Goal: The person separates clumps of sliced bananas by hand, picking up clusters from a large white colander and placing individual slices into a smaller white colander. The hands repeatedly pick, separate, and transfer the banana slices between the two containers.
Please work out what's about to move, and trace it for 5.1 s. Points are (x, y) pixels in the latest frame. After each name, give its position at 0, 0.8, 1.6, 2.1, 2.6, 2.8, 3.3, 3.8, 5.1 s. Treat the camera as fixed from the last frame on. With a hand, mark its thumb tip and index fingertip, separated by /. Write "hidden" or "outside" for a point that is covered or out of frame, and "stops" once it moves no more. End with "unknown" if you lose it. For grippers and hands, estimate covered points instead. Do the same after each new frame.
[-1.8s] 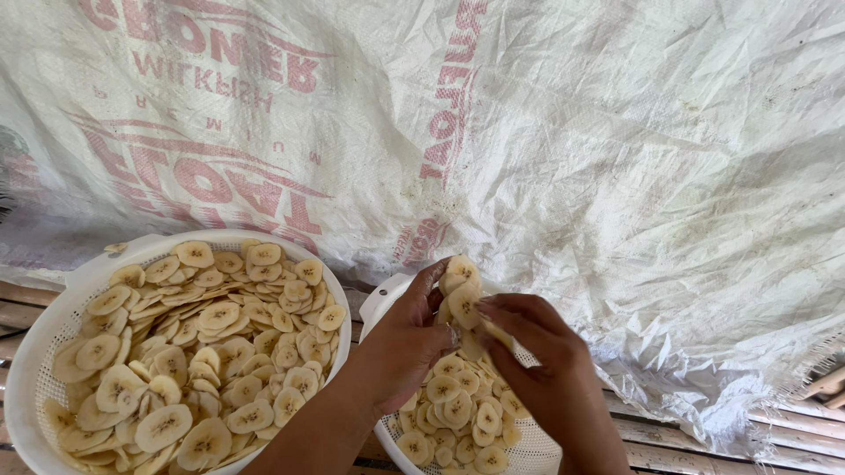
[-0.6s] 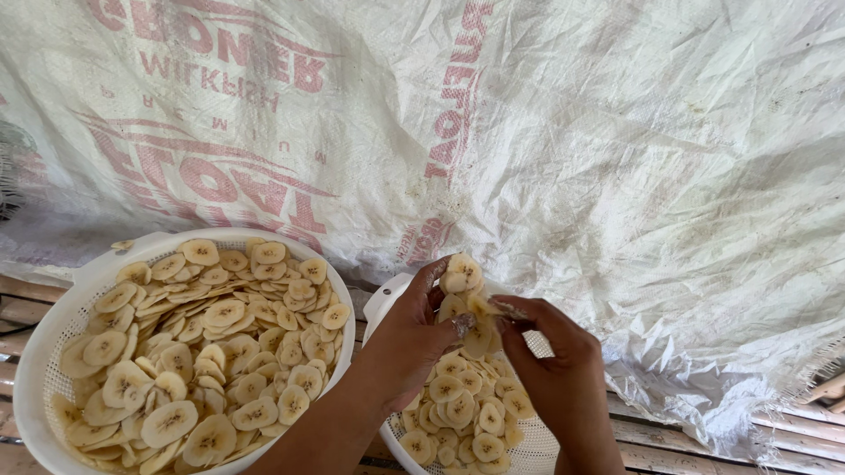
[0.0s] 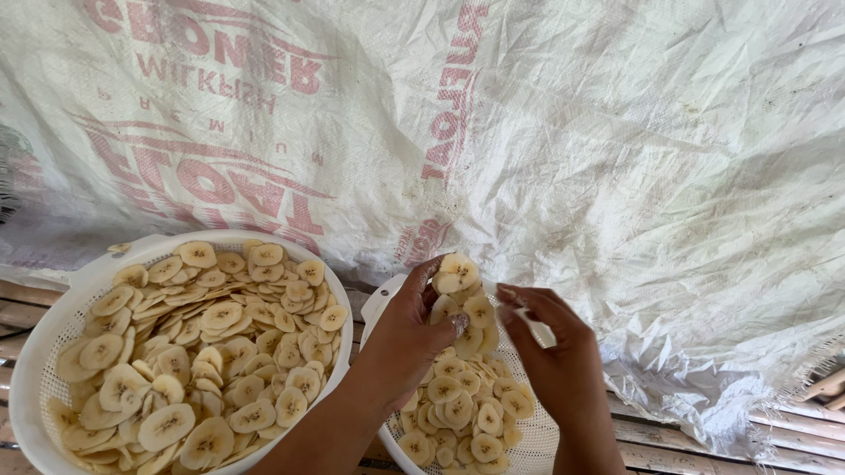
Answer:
clump of banana slices: (463, 301) (452, 284) (453, 281) (456, 287) (454, 284) (453, 283) (459, 286) (457, 284) (481, 323)
single banana slice: hidden hidden (467, 307) (512, 288) hidden hidden hidden hidden hidden
single banana slice: hidden hidden hidden hidden (477, 314) (512, 293) hidden hidden hidden
left hand: (461, 322)/(455, 267) (445, 320)/(445, 255) (454, 320)/(445, 256) (448, 324)/(442, 258) (460, 319)/(448, 252) (461, 316)/(444, 250) (472, 323)/(453, 256) (460, 304)/(455, 256) (470, 321)/(493, 304)
right hand: (505, 314)/(501, 293) (481, 338)/(472, 310) (478, 327)/(473, 305) (535, 295)/(527, 286) (496, 315)/(489, 297) (534, 304)/(546, 279) (501, 323)/(502, 308) (496, 318)/(497, 293) (517, 313)/(519, 288)

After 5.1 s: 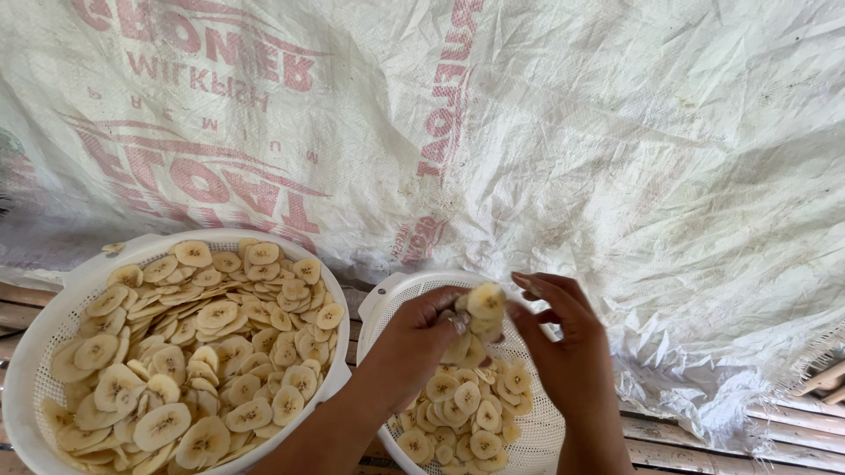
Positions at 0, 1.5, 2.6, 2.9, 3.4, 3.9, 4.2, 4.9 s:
clump of banana slices: (477, 319) (464, 293) (463, 292) (474, 298) (462, 287) (455, 281) (457, 280) (483, 290)
left hand: (466, 318)/(488, 300) (450, 333)/(463, 266) (456, 327)/(461, 255) (464, 339)/(474, 266) (453, 322)/(466, 258) (444, 323)/(455, 251) (440, 294)/(454, 249) (472, 318)/(486, 283)
right hand: (512, 309)/(514, 284) (533, 304)/(525, 278) (534, 295)/(534, 283) (488, 312)/(498, 278) (537, 292)/(531, 279) (519, 306)/(520, 296) (489, 318)/(490, 308) (488, 314)/(502, 290)

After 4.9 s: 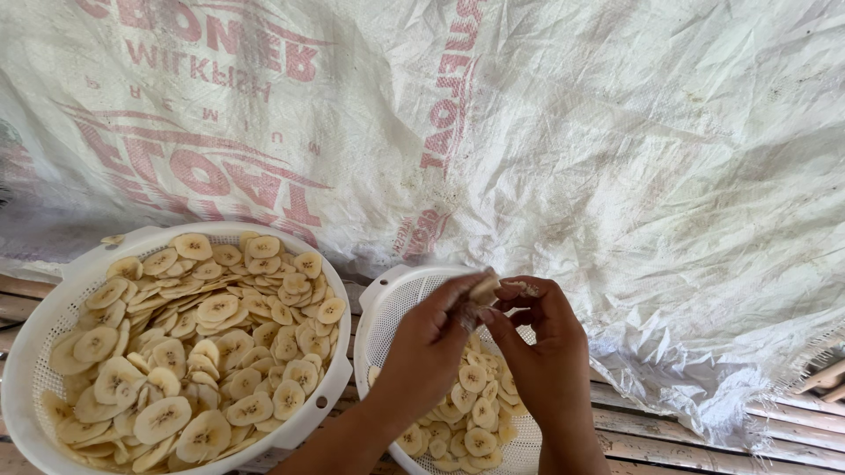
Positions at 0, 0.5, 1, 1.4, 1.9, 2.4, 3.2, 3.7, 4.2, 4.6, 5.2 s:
clump of banana slices: (483, 289) (501, 303) (457, 280) (482, 308) (473, 302) hidden hidden hidden hidden hidden hidden
clump of banana slices: hidden hidden hidden hidden hidden hidden (176, 260) (137, 249) (360, 245) (431, 264) (455, 284)
single banana slice: hidden hidden hidden hidden (526, 288) (499, 312) hidden hidden hidden hidden hidden
left hand: (472, 316)/(487, 282) (492, 330)/(503, 291) (439, 285)/(459, 269) (468, 303)/(486, 297) (459, 312)/(471, 272) (460, 323)/(444, 287) (164, 305)/(210, 257) (139, 249)/(158, 223) (353, 250)/(360, 216) (426, 264)/(429, 239) (443, 301)/(451, 267)
right hand: (488, 313)/(503, 289) (504, 313)/(510, 288) (520, 304)/(517, 280) (496, 313)/(498, 290) (552, 287)/(544, 282) (517, 309)/(511, 288) (521, 296)/(514, 283) (523, 297)/(515, 284) (496, 317)/(486, 291) (529, 299)/(523, 274) (462, 328)/(473, 299)

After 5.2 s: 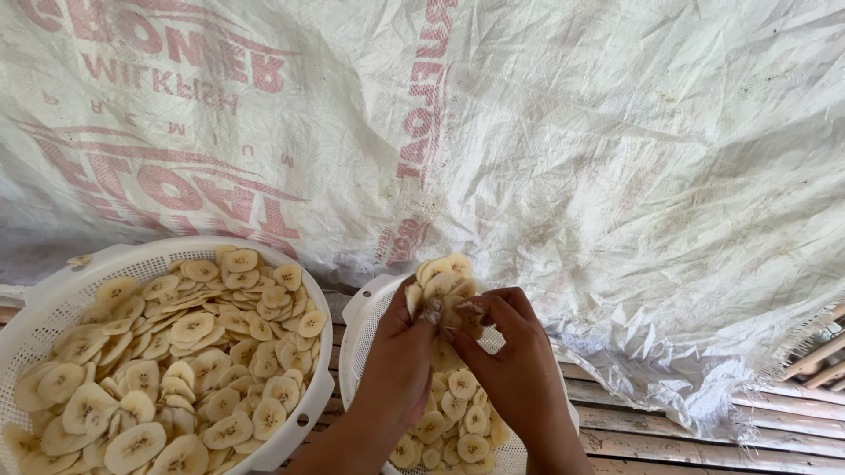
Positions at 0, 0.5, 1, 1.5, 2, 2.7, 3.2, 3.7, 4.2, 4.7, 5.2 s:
clump of banana slices: (445, 290) (440, 286) (442, 301) (455, 306) (455, 309) (455, 310) (439, 301) (438, 303) (446, 308) (439, 297) (428, 294)
single banana slice: hidden hidden hidden hidden hidden hidden hidden (445, 348) (511, 294) hidden hidden
left hand: (433, 308)/(441, 272) (432, 309)/(435, 266) (432, 314)/(433, 271) (446, 316)/(450, 275) (444, 313)/(454, 280) (443, 308)/(447, 275) (423, 301)/(429, 270) (422, 303)/(431, 277) (424, 303)/(442, 288) (419, 295)/(426, 271) (413, 289)/(425, 269)
right hand: (454, 336)/(464, 305) (457, 334)/(467, 301) (471, 326)/(468, 303) (476, 319)/(476, 284) (476, 318)/(476, 299) (484, 316)/(487, 292) (510, 310)/(513, 294) (453, 345)/(471, 337) (507, 308)/(507, 289) (499, 323)/(493, 284) (532, 301)/(523, 282)

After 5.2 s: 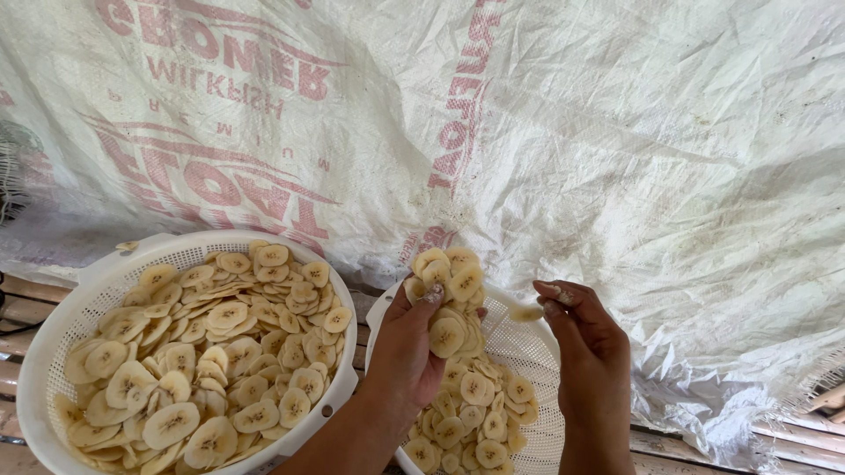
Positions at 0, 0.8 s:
right hand: (550, 307)/(542, 288) (520, 321)/(526, 289)

